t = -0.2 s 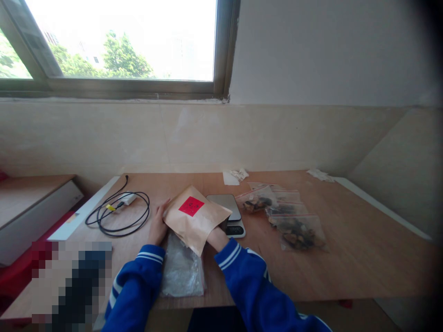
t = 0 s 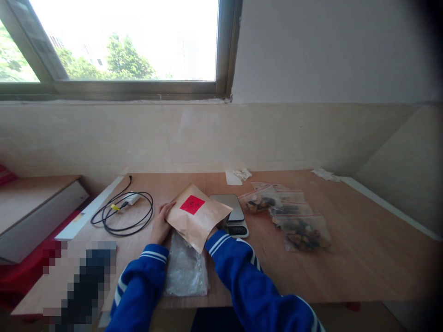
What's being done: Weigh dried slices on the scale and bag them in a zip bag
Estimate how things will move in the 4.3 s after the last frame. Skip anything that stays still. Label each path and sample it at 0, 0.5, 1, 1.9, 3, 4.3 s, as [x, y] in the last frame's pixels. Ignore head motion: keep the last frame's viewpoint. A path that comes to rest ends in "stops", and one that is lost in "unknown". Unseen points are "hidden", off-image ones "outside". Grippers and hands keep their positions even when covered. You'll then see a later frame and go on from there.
brown paper pouch with red label: [197, 217] [198, 219] [192, 211] [186, 192] stops
handful of dried slices: hidden hidden hidden [233, 199] [225, 206] [225, 208]

